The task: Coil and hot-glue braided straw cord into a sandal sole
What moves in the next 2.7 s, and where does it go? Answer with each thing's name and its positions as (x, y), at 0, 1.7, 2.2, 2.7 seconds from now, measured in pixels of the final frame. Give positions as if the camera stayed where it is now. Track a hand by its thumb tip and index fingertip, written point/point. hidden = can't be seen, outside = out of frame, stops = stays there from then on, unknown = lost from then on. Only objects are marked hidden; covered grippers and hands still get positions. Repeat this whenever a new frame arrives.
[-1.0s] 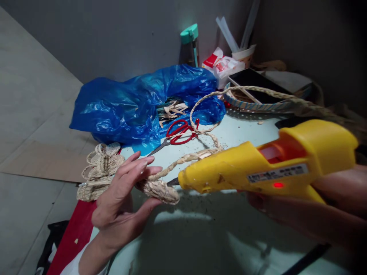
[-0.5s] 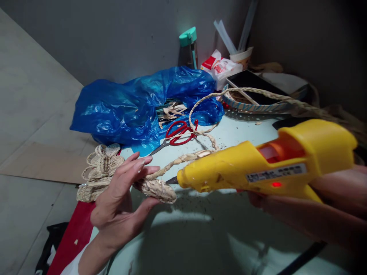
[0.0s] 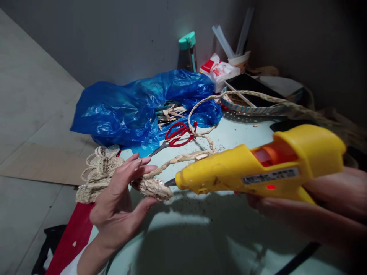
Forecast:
coiled straw sandal sole: (153, 188) (149, 181) (151, 181) (154, 181)
left hand: (160, 196)/(138, 161) (158, 192)/(129, 154) (160, 190)/(136, 151) (162, 191)/(139, 152)

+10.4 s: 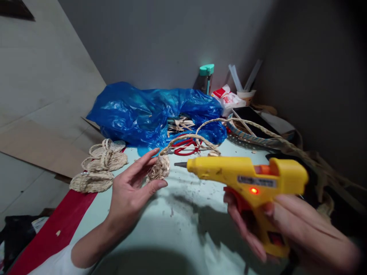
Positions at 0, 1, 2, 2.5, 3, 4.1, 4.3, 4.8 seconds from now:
yellow hot glue gun: (255, 183) (211, 228) stops
coiled straw sandal sole: (159, 168) (172, 193) (177, 191) (175, 187) (171, 184) (198, 180) (206, 188) (206, 210)
loose braided straw cord: (198, 133) (201, 150) (214, 154) (211, 156) (211, 156) (223, 131) (226, 134) (214, 145)
left hand: (167, 178)/(156, 151) (171, 198)/(179, 174) (176, 192)/(181, 172) (176, 188)/(179, 171) (177, 185)/(178, 168) (200, 185)/(198, 159) (192, 182)/(197, 163) (189, 187)/(191, 183)
right hand: (256, 203)/(230, 225) (216, 185)/(198, 178) (213, 205)/(199, 193) (210, 213)/(193, 185) (196, 209)/(188, 178) (215, 168)/(201, 149) (222, 168)/(205, 151) (217, 190)/(196, 172)

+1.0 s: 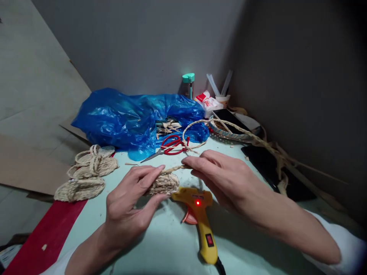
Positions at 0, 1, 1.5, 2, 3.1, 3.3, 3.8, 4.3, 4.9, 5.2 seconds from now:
coiled straw sandal sole: (163, 184) (168, 183) (166, 180) (162, 178) (186, 171) (192, 176) (192, 193) (189, 190) (181, 191) (177, 194)
loose braided straw cord: (186, 145) (197, 148) (195, 150) (195, 150) (202, 128) (204, 130) (195, 139) (193, 141) (191, 144) (190, 147)
left hand: (163, 191)/(168, 166) (168, 185)/(171, 167) (168, 182)/(169, 166) (168, 179)/(168, 163) (187, 174)/(184, 153) (180, 173)/(184, 157) (178, 176)/(179, 173) (175, 173)/(180, 170) (183, 178)/(178, 162) (182, 177)/(179, 162)
right hand: (199, 173)/(184, 169) (198, 189)/(187, 183) (197, 198)/(182, 177) (185, 197)/(177, 172) (198, 159)/(186, 145) (203, 157)/(189, 146) (199, 174)/(182, 162) (199, 174)/(182, 161) (202, 180)/(184, 167) (202, 180)/(184, 169)

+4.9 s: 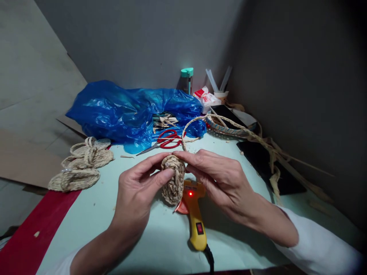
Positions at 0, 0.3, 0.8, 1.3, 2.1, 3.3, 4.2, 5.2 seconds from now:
coiled straw sandal sole: (173, 180) (169, 182) (168, 184) (167, 184) (171, 182) (191, 187) (183, 191) (184, 199)
loose braided straw cord: (184, 134) (183, 136) (184, 138) (185, 137) (188, 136) (198, 124) (193, 130) (197, 129)
left hand: (175, 167)/(171, 152) (174, 166)/(172, 152) (175, 168)/(171, 155) (174, 166)/(171, 155) (178, 164)/(176, 151) (155, 150)/(161, 165) (174, 170)/(173, 161) (178, 172)/(171, 161)
right hand: (194, 169)/(176, 155) (194, 169)/(176, 158) (192, 175)/(178, 162) (186, 177)/(173, 163) (179, 174)/(170, 159) (193, 160)/(183, 153) (187, 171)/(178, 162) (187, 164)/(178, 172)

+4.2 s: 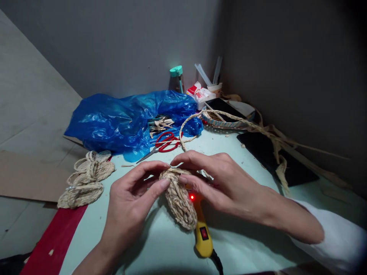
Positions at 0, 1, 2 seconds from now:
coiled straw sandal sole: (179, 199) (180, 207) (139, 175)
left hand: (168, 177)/(166, 168) (172, 179)/(165, 168) (124, 159)/(121, 149)
right hand: (181, 177)/(171, 168) (179, 169)/(173, 178) (187, 212)/(184, 190)

